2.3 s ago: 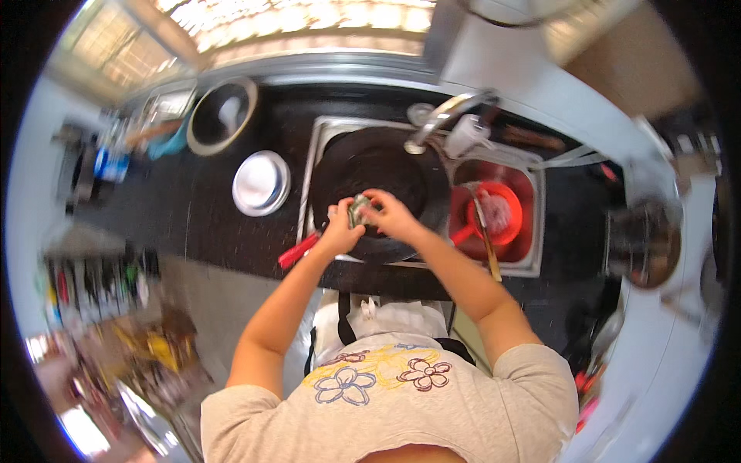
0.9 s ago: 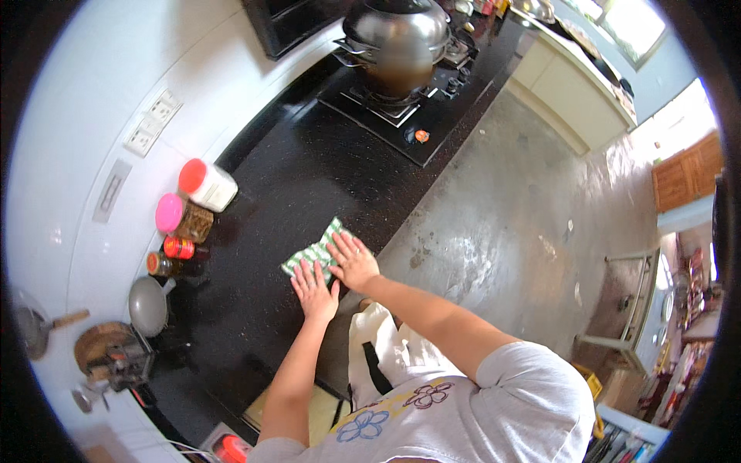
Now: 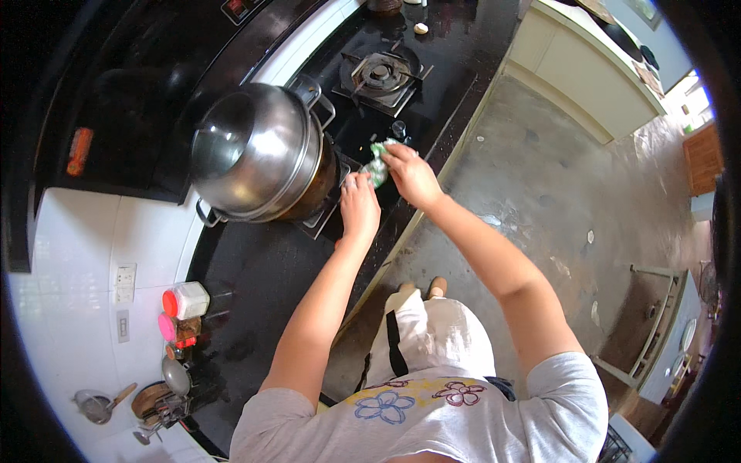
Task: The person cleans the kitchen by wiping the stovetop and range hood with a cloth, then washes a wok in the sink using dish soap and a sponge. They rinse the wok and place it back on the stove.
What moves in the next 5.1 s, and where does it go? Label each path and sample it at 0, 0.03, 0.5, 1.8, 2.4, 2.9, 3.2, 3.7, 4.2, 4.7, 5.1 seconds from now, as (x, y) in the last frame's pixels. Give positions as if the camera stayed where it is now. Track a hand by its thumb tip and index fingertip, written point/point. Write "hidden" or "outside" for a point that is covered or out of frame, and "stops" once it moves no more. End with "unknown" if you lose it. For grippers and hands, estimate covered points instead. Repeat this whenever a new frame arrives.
green and white cloth: (376, 167) (380, 149) (372, 94) hidden hidden hidden hidden hidden hidden hidden hidden
eggshell half: (421, 28) (421, 28) (421, 28) (461, 41) (649, 132) (683, 157) (703, 188) (704, 131) hidden hidden hidden
left hand: (370, 185)/(366, 176) (369, 178)/(365, 168) (356, 149)/(356, 155) (465, 51)/(458, 41) (646, 141)/(650, 129) (674, 151)/(677, 147) (697, 161)/(701, 162) (685, 114)/(685, 109) unknown
right hand: (394, 169)/(385, 155) (392, 160)/(382, 148) (372, 146)/(366, 146) (475, 61)/(471, 50) (645, 143)/(656, 153) (680, 153)/(685, 160) (701, 185)/(703, 188) (704, 130)/(704, 132) unknown

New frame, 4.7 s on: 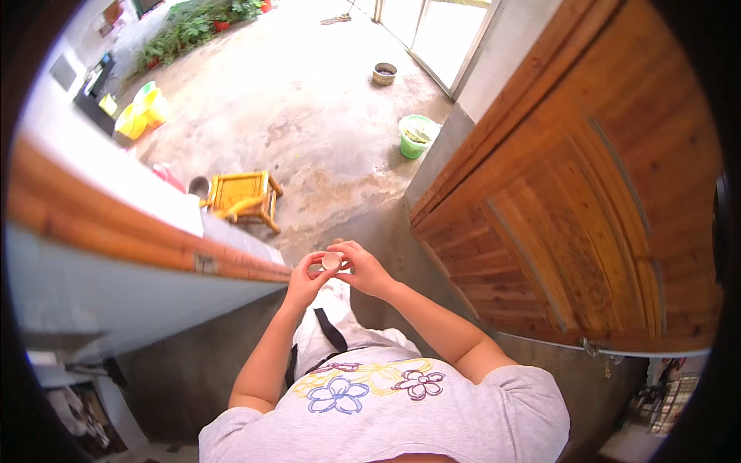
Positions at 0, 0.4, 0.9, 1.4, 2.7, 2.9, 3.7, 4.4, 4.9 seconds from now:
eggshell half: (331, 262) (387, 132) (399, 118) (420, 115) hidden hidden hidden hidden hidden
left hand: (334, 269)/(328, 252) (389, 133)/(385, 126) (400, 121)/(396, 116) (400, 135)/(405, 132) outside outside outside outside unknown
right hand: (337, 274)/(332, 250) (391, 143)/(397, 129) (409, 120)/(418, 117) (396, 130)/(404, 131) (282, 459)/(279, 458) outside outside unknown

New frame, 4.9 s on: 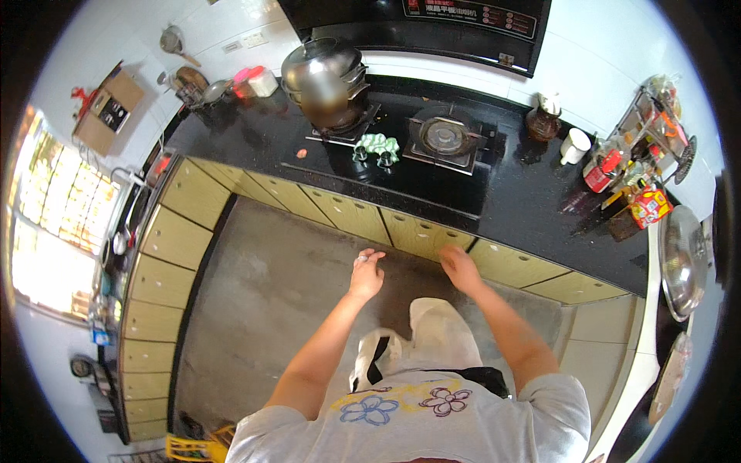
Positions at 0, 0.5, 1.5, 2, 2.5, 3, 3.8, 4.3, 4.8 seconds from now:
green and white cloth: (377, 147) (381, 150) (487, 173) (483, 170) (496, 173) (576, 270) (598, 215) (528, 155) (522, 161)
black round burner grate: (445, 137) (445, 137) (453, 141) (451, 143) (461, 145) (555, 227) (586, 235) stops
left hand: (377, 271)/(381, 255) (364, 173)/(362, 158) (411, 139)/(409, 134) (416, 142)/(414, 138) (420, 146)/(418, 140) (522, 215)/(525, 207) (550, 196)/(558, 179) (526, 148)/(527, 139) (509, 168)/(514, 158)
right hand: (444, 263)/(442, 254) (380, 157)/(382, 150) (495, 163)/(495, 171) (478, 163)/(485, 164) (491, 169)/(497, 170) (571, 266)/(575, 267) (594, 224)/(596, 223) (538, 171)/(544, 168) (522, 162)/(526, 154)

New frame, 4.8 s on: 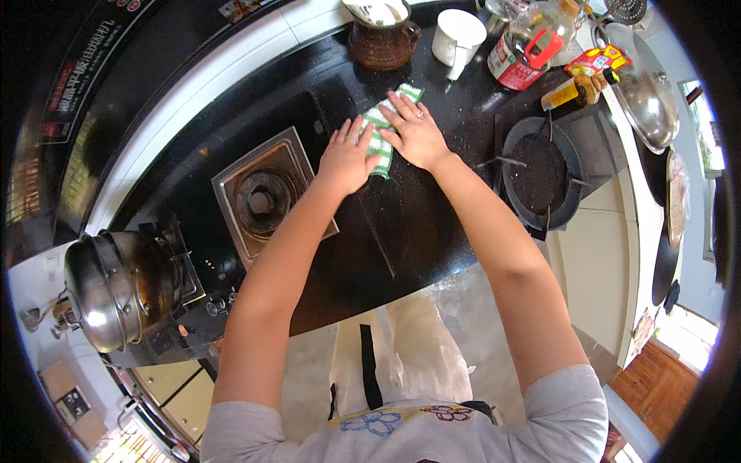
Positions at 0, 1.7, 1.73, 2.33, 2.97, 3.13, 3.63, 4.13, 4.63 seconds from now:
green and white cloth: (384, 125) (328, 183) (329, 186) (308, 215) (182, 167) (199, 145) (312, 75) (391, 166) (463, 274)
left hand: (374, 153)/(370, 126) (321, 198)/(321, 196) (323, 204)/(323, 201) (306, 219)/(309, 214) (186, 185)/(186, 177) (197, 173)/(200, 162) (302, 102)/(312, 91) (391, 185)/(395, 180) (450, 251)/(449, 254)
right hand: (386, 129)/(384, 108) (349, 194)/(337, 190) (351, 199)/(340, 195) (330, 197)/(332, 194) (192, 172)/(192, 172) (206, 157)/(206, 157) (321, 91)/(316, 91) (409, 183)/(404, 179) (463, 252)/(473, 252)

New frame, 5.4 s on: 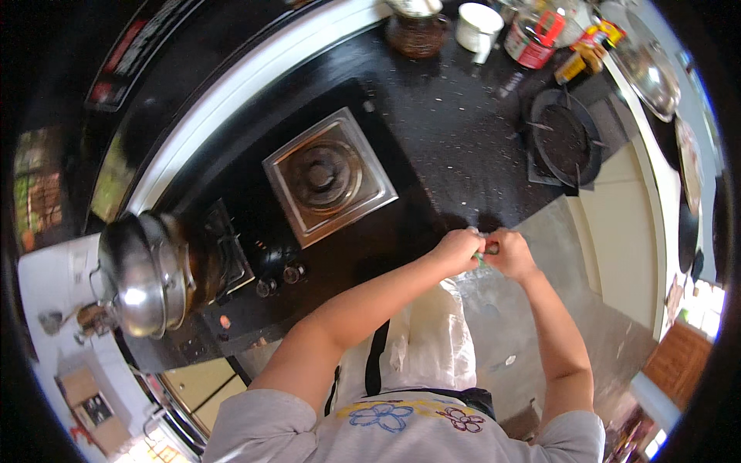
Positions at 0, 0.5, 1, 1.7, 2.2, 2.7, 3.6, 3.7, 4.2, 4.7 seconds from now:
green and white cloth: (484, 249) (242, 204) (279, 239) (270, 227) (269, 226) (249, 272) stops
small brown food scrap: (253, 139) (253, 139) (253, 139) (370, 187) (364, 196) (267, 302) (235, 432) (228, 436) (205, 447) (194, 433)
left hand: (474, 260)/(477, 252) (250, 219)/(242, 203) (275, 254)/(276, 245) (268, 259)/(268, 249) (279, 252)/(269, 244) (253, 318)/(254, 309) (234, 434)/(236, 430) (225, 434)/(227, 429) (213, 448)/(213, 446) (206, 440)/(205, 438)
right hand: (486, 256)/(490, 246) (250, 200)/(243, 194) (281, 235)/(274, 233) (355, 193)/(360, 189) (341, 207)/(342, 203) (262, 315)/(259, 310) (232, 432)/(232, 430) (223, 431)/(224, 430) (203, 445)/(202, 445) (193, 429)/(192, 430)

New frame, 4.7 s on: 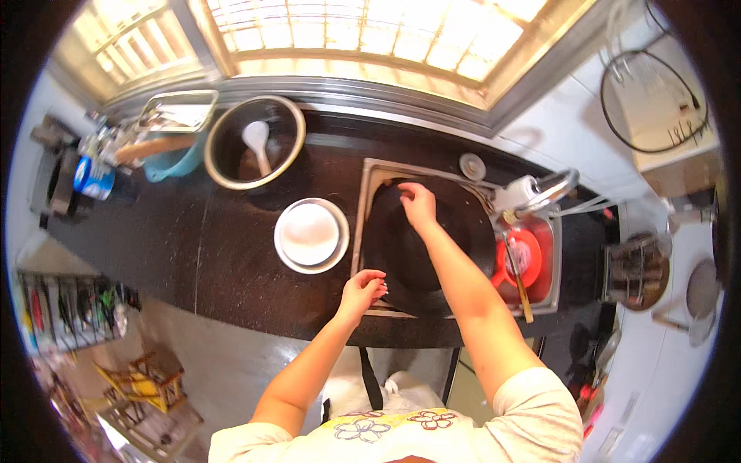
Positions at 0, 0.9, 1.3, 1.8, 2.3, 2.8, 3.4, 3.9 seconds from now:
left hand: (381, 281)/(385, 276) (477, 323)/(477, 316) outside outside outside outside outside outside
right hand: (404, 200)/(401, 192) (487, 446)/(495, 442) outside outside outside outside outside outside

